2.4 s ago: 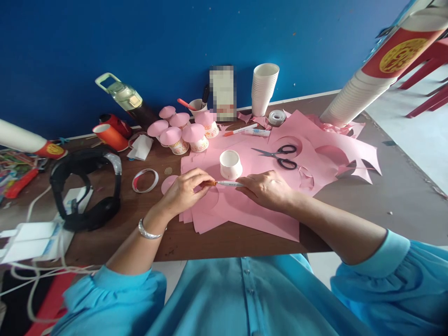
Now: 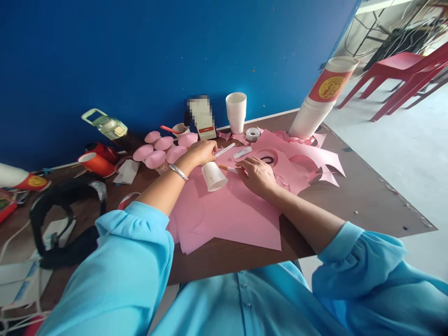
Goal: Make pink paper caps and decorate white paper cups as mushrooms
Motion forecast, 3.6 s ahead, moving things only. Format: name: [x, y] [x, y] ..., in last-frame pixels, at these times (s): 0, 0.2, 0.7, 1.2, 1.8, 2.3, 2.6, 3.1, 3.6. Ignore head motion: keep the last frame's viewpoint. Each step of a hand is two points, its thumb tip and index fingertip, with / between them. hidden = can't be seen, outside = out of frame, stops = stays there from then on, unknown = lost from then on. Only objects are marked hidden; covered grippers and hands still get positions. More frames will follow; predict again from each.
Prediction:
small white paper cup: [214, 176] [214, 176] [214, 176] [210, 180] [209, 182] [210, 187] stops
white marker with red end: [224, 150] [225, 144] [257, 153] [235, 170] [241, 170] [230, 187] [230, 190] [240, 210] [237, 215]
red marker cap: hidden [212, 149] [217, 154] [218, 166] stops
left hand: [213, 159]/[217, 155] [213, 153]/[217, 150] [218, 157]/[224, 156] [215, 173]/[209, 154] [217, 196]/[204, 165] [222, 206]/[209, 171] stops
right hand: [240, 168]/[236, 168] [238, 165]/[236, 162] [251, 147]/[243, 152] [231, 180]/[225, 171] [237, 171]/[229, 169] [222, 196]/[219, 190] [225, 196]/[218, 191] [228, 203]/[220, 203] [226, 206]/[219, 208]

